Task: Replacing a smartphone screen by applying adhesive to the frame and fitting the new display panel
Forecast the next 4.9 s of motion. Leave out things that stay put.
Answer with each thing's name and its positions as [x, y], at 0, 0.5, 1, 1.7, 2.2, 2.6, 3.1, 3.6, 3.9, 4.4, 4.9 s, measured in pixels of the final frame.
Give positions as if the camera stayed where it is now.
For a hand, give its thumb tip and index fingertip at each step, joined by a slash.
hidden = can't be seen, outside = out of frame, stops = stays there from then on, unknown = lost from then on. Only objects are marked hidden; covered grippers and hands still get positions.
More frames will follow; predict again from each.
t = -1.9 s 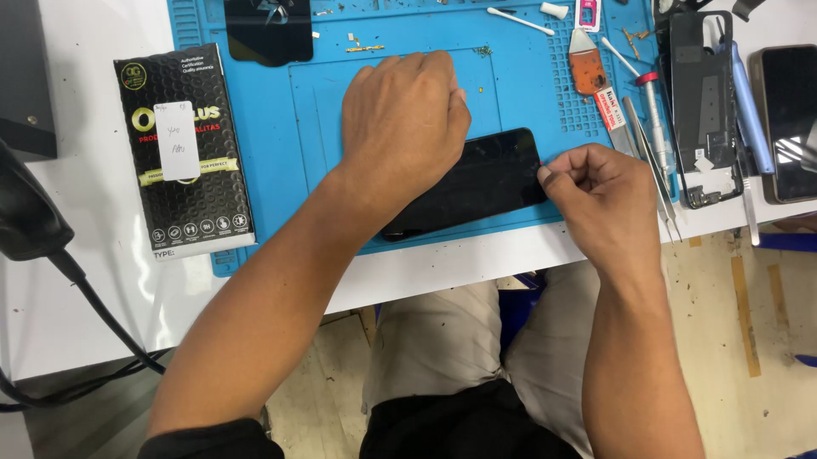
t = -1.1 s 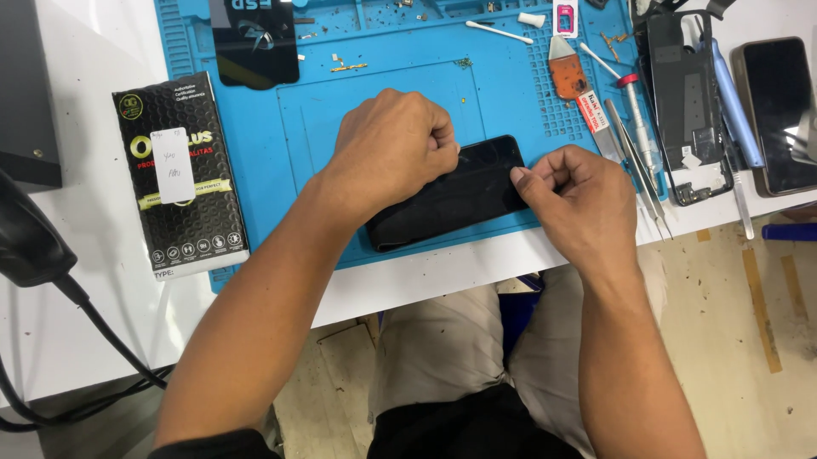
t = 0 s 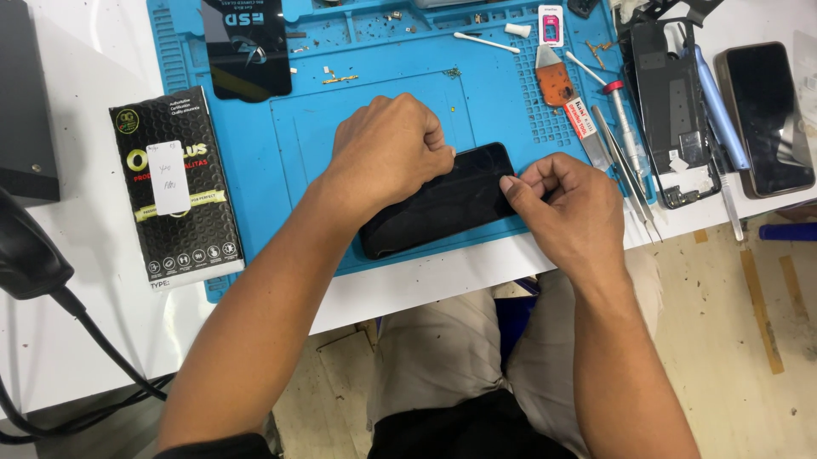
black smartphone display panel: [442, 203] [436, 201] [435, 199] [438, 199] [438, 198] [440, 198] [462, 190] [460, 193] [465, 191] [476, 188] [479, 189]
left hand: [440, 157]/[431, 174] [418, 160]/[431, 175] [409, 120]/[428, 125] [378, 211]/[368, 166] [380, 252]/[359, 192] [371, 251]/[364, 187] [465, 231]/[447, 156] [447, 250]/[454, 150] [447, 244]/[453, 161] [474, 227]/[473, 150] [468, 233]/[471, 157]
right hand: [509, 180]/[523, 185] [510, 181]/[523, 186] [523, 181]/[529, 190] [546, 198]/[547, 190] [544, 202]/[545, 193] [548, 203]/[545, 193] [555, 198]/[553, 192] [572, 196]/[567, 186] [581, 188]/[578, 180] stops

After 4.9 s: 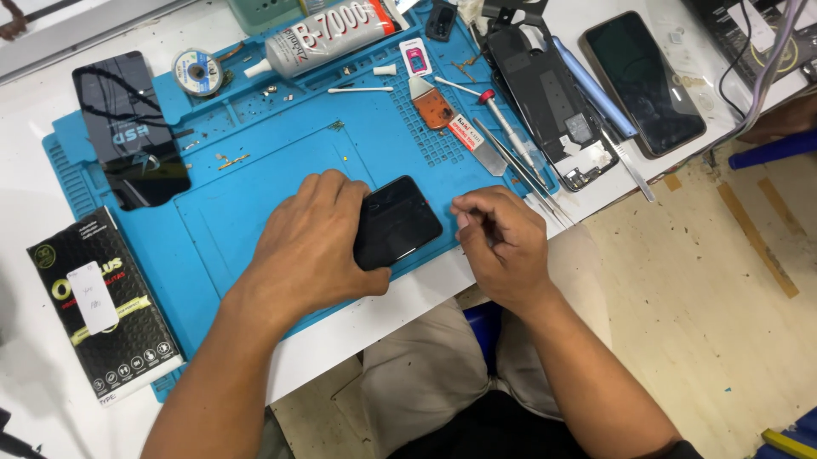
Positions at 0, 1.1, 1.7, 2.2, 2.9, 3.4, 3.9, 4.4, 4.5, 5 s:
black smartphone display panel: [380, 231] [381, 231] [389, 231] [389, 228] [398, 223] [391, 227] [395, 221] stops
left hand: [381, 274]/[366, 203] [398, 248]/[358, 210] [404, 250]/[366, 203] [403, 248]/[366, 201] [403, 246]/[359, 215] [405, 247]/[367, 202] [401, 245]/[363, 207] [401, 246]/[364, 205] [402, 247]/[364, 205] [415, 270]/[368, 198]
right hand: [464, 212]/[456, 205] [456, 218]/[451, 206] [448, 210]/[437, 197] [435, 202]/[435, 200] [438, 193]/[450, 201] [446, 198]/[437, 192] [439, 200]/[439, 204] [441, 199]/[451, 204] stops

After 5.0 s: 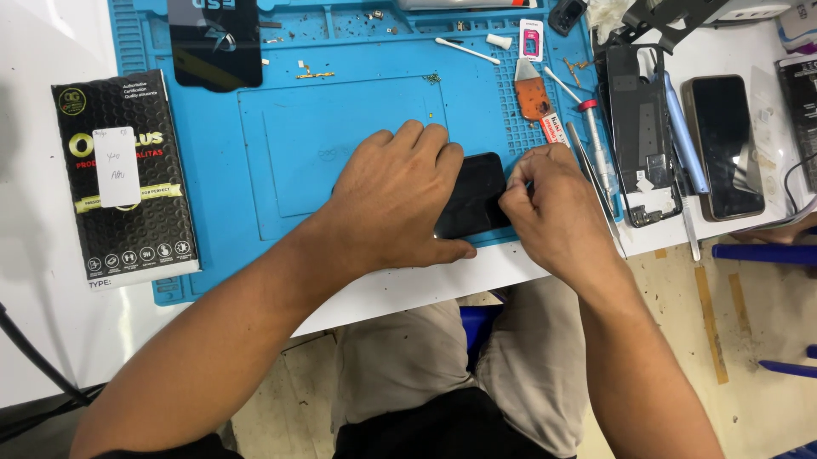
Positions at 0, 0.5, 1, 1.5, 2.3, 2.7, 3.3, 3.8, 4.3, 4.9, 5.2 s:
black smartphone display panel: [465, 196] [466, 196] [470, 193] [465, 191] [464, 191] [466, 192] [478, 185] [478, 191] [474, 184] [456, 187] [433, 195]
left hand: [467, 249]/[447, 160] [463, 235]/[449, 160] [468, 236]/[441, 174] [474, 237]/[450, 160] [472, 239]/[454, 160] [471, 236]/[458, 159] [482, 237]/[474, 141] [480, 241]/[479, 148] [477, 246]/[483, 142] [461, 246]/[469, 129] [459, 251]/[452, 122]
right hand: [516, 187]/[515, 197] [517, 185]/[514, 196] [530, 183]/[521, 191] [511, 183]/[519, 168] [509, 189]/[518, 165] [513, 192]/[518, 166] [540, 174]/[526, 179] [535, 177]/[533, 194] [553, 175]/[557, 186] [546, 222]/[536, 211] [536, 304]/[515, 312]

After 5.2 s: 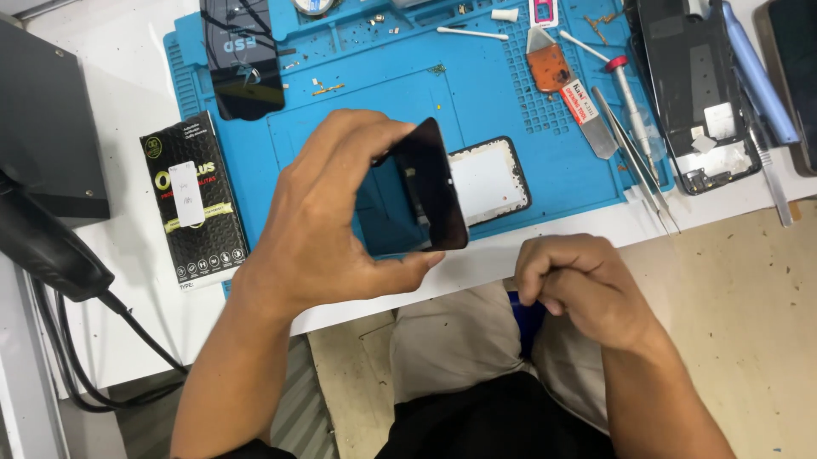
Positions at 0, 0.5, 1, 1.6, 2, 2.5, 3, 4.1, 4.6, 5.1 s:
black smartphone display panel: [406, 198] [342, 222] [311, 231] [312, 228] [312, 229] [315, 230] [315, 231] [457, 165] stops
blue protective film strip: hidden [380, 214] [380, 214] [380, 214] [373, 216] [378, 216] [417, 159] [471, 358] [504, 356] hidden
left hand: [442, 247]/[411, 127] [383, 262]/[333, 155] [352, 268]/[307, 164] [352, 271]/[303, 168] [352, 274]/[305, 166] [354, 277]/[304, 167] [352, 279]/[302, 167] [477, 219]/[453, 118] [483, 209]/[444, 140] [483, 208]/[442, 143]
right hand: [553, 291]/[527, 301] [456, 312]/[443, 322] [453, 297]/[411, 294] [378, 259]/[377, 255] [392, 262]/[379, 247] [409, 211]/[402, 215] [461, 183]/[461, 198] [503, 355]/[487, 349] [517, 344]/[516, 315] [510, 340]/[507, 312]

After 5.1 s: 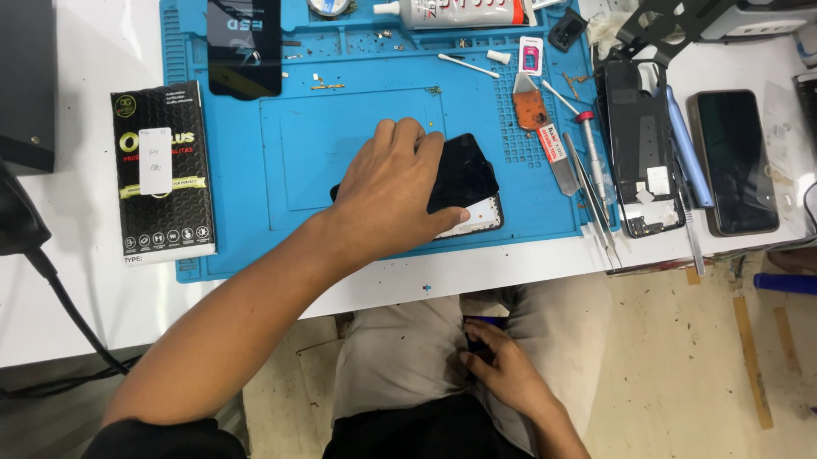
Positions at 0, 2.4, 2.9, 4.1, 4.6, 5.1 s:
small glue tube with yellow collar and black nozzle: hidden [471, 79] [471, 111] [515, 178] [540, 195] [598, 185]
left hand: [466, 217]/[436, 152] [454, 45]/[395, 81] [464, 91]/[451, 92] [524, 191]/[487, 194] [524, 191]/[501, 186] [470, 212]/[445, 138]
right hand: [464, 356]/[464, 329] [600, 268]/[598, 261] [664, 274]/[652, 268] [512, 236]/[534, 179] [542, 213]/[542, 198] [597, 183]/[592, 188]

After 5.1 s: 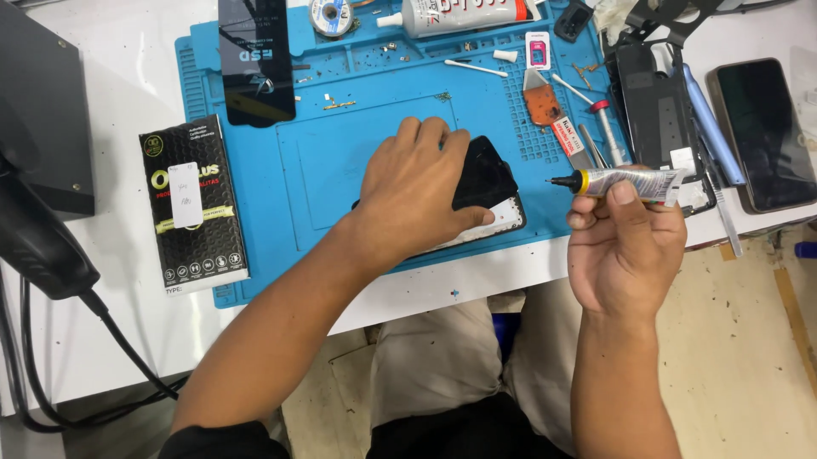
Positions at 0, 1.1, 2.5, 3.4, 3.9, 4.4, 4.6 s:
black smartphone display panel: [470, 179] [399, 194] stops
small glue tube with yellow collar and black nozzle: [622, 184] [598, 223] [583, 224] [583, 223] [584, 222] [593, 227] [591, 229]
left hand: [491, 219]/[460, 149] [506, 188]/[514, 206] [526, 211]/[524, 217] [516, 206]/[522, 209] [537, 217]/[544, 206] [528, 206]/[540, 213] [519, 208]/[522, 217]
right hand: [620, 182]/[616, 187] [580, 223]/[586, 208] [581, 232]/[575, 214] [586, 231]/[580, 213] stops

